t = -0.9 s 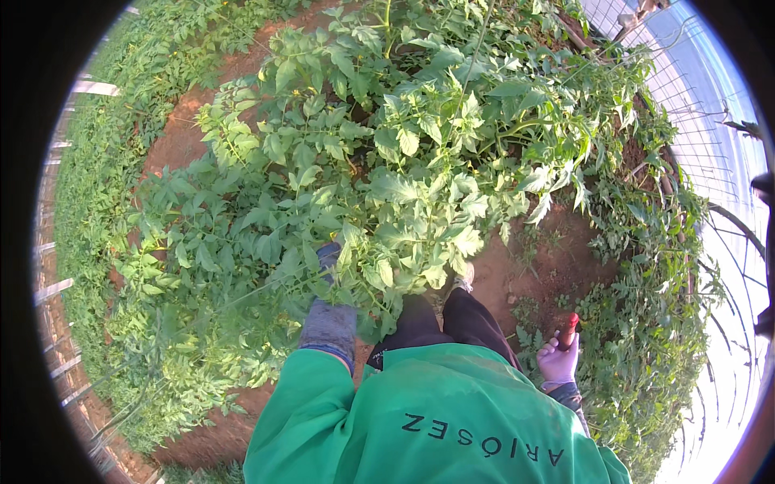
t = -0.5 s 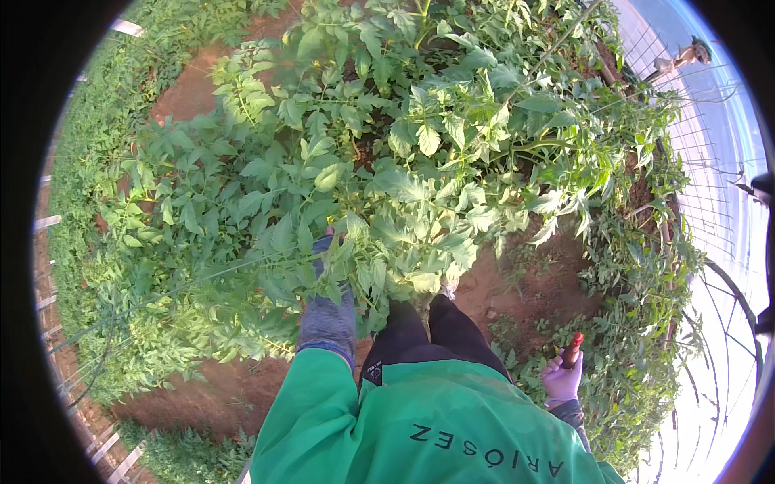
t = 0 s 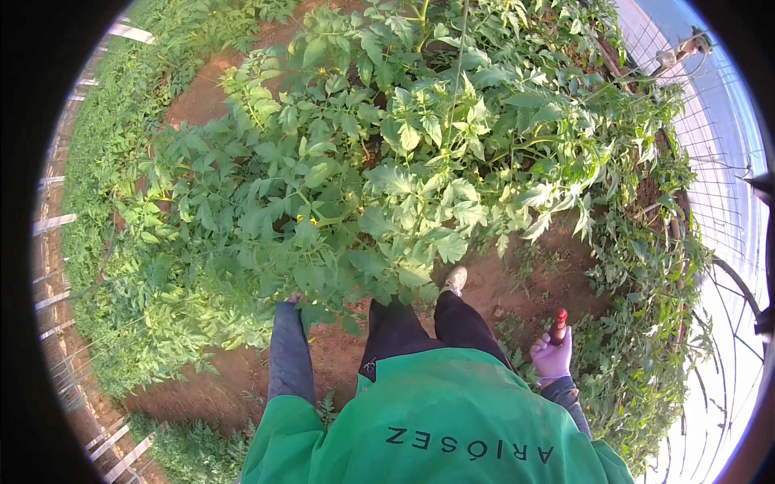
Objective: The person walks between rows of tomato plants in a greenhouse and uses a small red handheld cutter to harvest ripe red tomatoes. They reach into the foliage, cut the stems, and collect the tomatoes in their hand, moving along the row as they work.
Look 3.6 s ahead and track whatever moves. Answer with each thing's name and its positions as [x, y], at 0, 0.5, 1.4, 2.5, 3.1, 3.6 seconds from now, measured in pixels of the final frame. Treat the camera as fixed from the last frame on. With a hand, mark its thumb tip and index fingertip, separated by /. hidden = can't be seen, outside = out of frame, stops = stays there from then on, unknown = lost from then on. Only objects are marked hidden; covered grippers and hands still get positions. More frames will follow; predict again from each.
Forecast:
small dark bottle with red cap: [558, 328] [525, 283] [348, 218] [322, 212] [358, 174] [354, 166]
left hand: [293, 292]/[299, 290] [360, 293]/[380, 282] [301, 233]/[299, 227] [310, 229]/[311, 223] [291, 236]/[295, 225] [288, 233]/[293, 224]
right hand: [570, 325]/[552, 327] [539, 271]/[518, 282] [359, 217]/[361, 202] [325, 215]/[327, 197] [357, 172]/[367, 165] [353, 168]/[360, 158]

